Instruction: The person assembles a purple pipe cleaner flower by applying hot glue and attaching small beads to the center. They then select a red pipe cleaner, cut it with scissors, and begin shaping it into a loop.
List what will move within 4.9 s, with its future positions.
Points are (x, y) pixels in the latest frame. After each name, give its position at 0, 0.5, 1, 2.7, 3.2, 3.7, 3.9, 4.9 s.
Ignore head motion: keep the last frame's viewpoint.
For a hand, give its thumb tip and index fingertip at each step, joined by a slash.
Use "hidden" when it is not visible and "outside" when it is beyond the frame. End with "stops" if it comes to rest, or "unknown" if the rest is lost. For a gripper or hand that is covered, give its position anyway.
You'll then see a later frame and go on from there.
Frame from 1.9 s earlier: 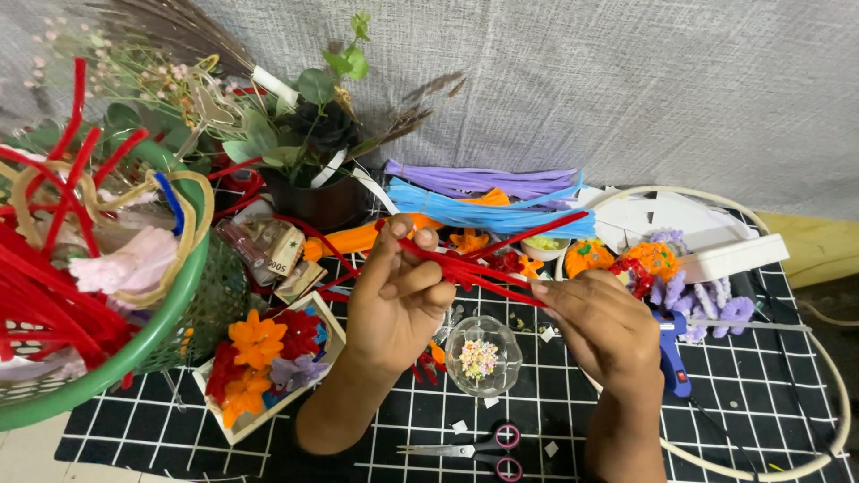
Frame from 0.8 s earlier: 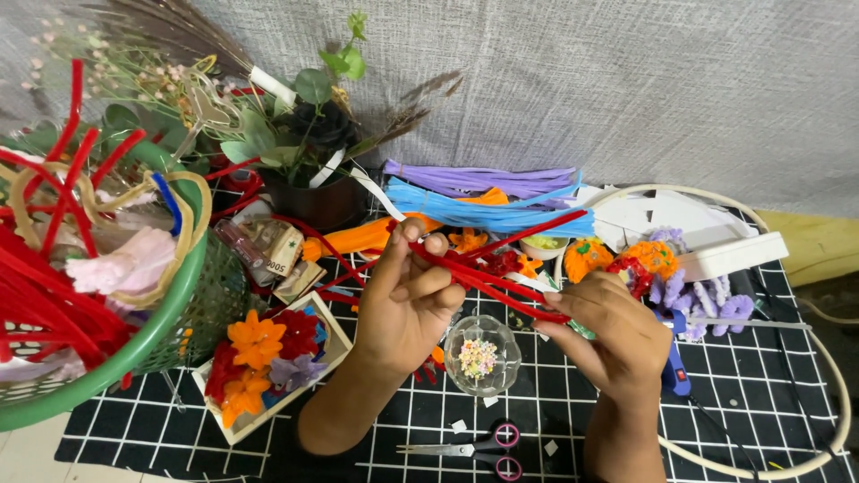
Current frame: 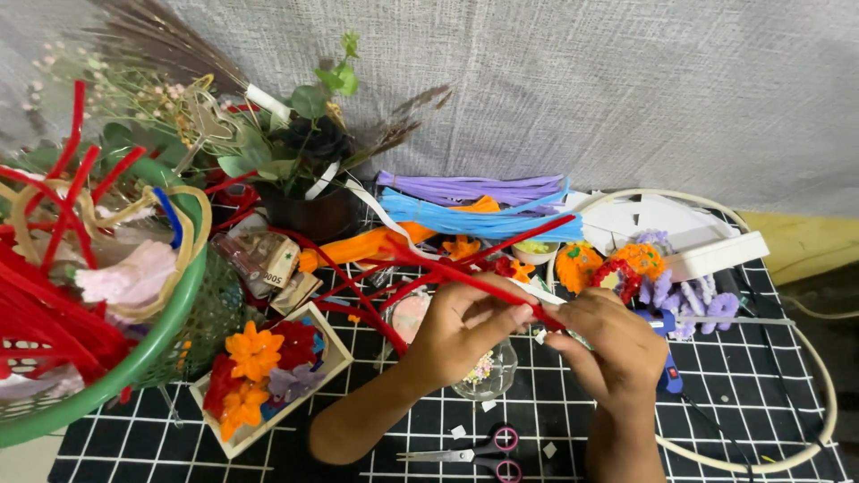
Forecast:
red pipe cleaner: (470, 280) (450, 282) (446, 278) (472, 406) (449, 387) (470, 410) (459, 429) (450, 357)
scissors with pink and black handles: (475, 455) (476, 456) (490, 454) (589, 430) (594, 429) (598, 428) (586, 394) (544, 367)
left hand: (524, 312)/(531, 303) (511, 317)/(511, 309) (508, 313)/(505, 312) (522, 374)/(521, 370) (504, 348)/(486, 346) (523, 368)/(519, 369) (535, 375)/(531, 383) (524, 376)/(539, 346)
right hand: (542, 341)/(552, 313) (483, 466)/(481, 427) (517, 462)/(507, 433) (543, 466)/(543, 471) unknown

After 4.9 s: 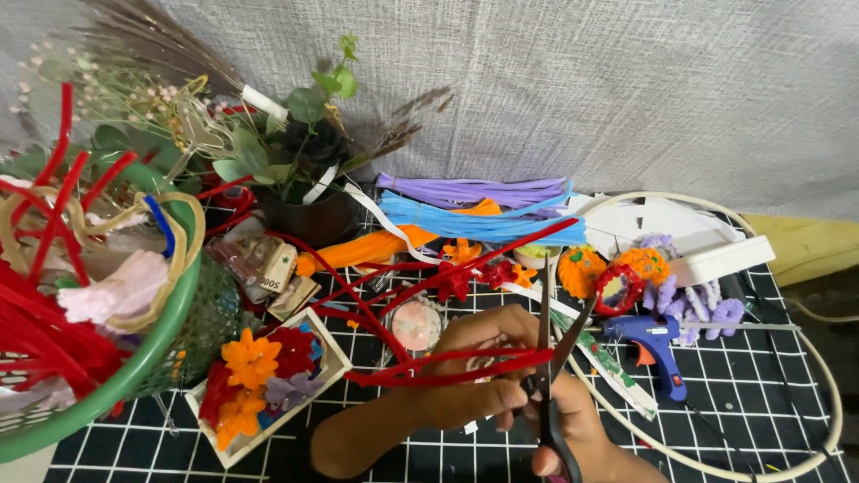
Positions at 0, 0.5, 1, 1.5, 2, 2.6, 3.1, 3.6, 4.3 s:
red pipe cleaner: (450, 369) (442, 339) (444, 341) (447, 348) (458, 343) (450, 266) (459, 271) (470, 269) (491, 267)
red pipe cleaner: (490, 255) (490, 255) (490, 255) (490, 255) (490, 255) (490, 255) (490, 255) (488, 255) (528, 250)
scissors with pink and black handles: (546, 381) (542, 397) (547, 388) (540, 386) (596, 433) (545, 436) (508, 441) stops
left hand: (526, 390)/(541, 358) (528, 368)/(523, 377) (535, 364)/(526, 370) (536, 363)/(528, 371) (542, 358)/(532, 362) (508, 323)/(484, 330) (431, 300)/(436, 316) (423, 278)/(430, 272) (454, 258)/(469, 248)
right hand: (542, 457)/(508, 414) (571, 474)/(504, 421) (582, 467)/(517, 422) (573, 464)/(518, 424) (522, 436)/(554, 458) (555, 459)/(544, 437) (557, 438)/(526, 432) (548, 411)/(522, 383) (562, 255)/(552, 230)

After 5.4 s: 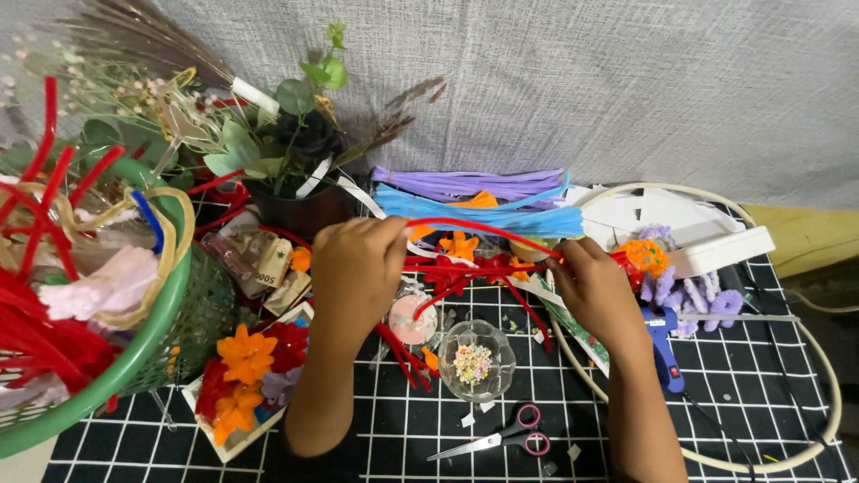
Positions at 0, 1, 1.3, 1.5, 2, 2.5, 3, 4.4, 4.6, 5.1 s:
red pipe cleaner: (483, 228) (565, 316) (561, 319) (542, 329) (513, 358) (513, 367) (537, 363) (508, 374) (509, 372) (507, 345)
left hand: (407, 238)/(406, 238) (455, 292)/(466, 298) (441, 296)/(444, 287) (458, 304)/(482, 304) (505, 393)/(544, 316) (491, 350)/(489, 340) (514, 359)/(533, 351) (535, 379)/(540, 375) (535, 378)/(539, 375) (448, 301)/(466, 302)
right hand: (552, 262)/(555, 258) (732, 283)/(659, 255) (708, 285)/(662, 288) (639, 329)/(615, 338) (559, 358)/(528, 367) (558, 369)/(527, 382) (553, 370)/(521, 379) (534, 378)/(514, 386) (529, 377)/(513, 377) (492, 397)/(518, 329)

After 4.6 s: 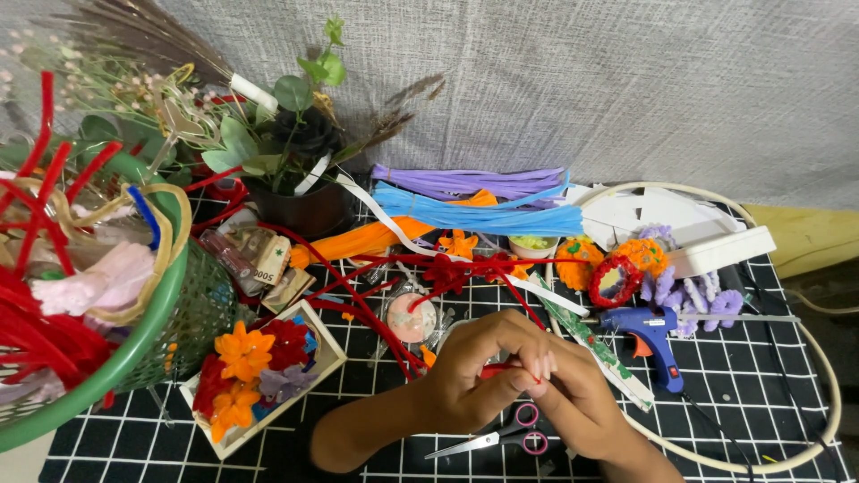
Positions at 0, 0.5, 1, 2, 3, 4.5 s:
red pipe cleaner: (499, 369) (501, 341) (462, 336) (455, 327) (455, 318) (456, 314)
left hand: (530, 376)/(535, 373) (444, 299)/(462, 299) (384, 261)/(401, 263) (374, 300)/(391, 293) (376, 276)/(392, 275) (369, 273)/(383, 273)
right hand: (525, 375)/(510, 376) (488, 395)/(515, 327) (459, 388)/(497, 315) (482, 359)/(487, 320) (494, 353)/(495, 327) (518, 349)/(514, 327)

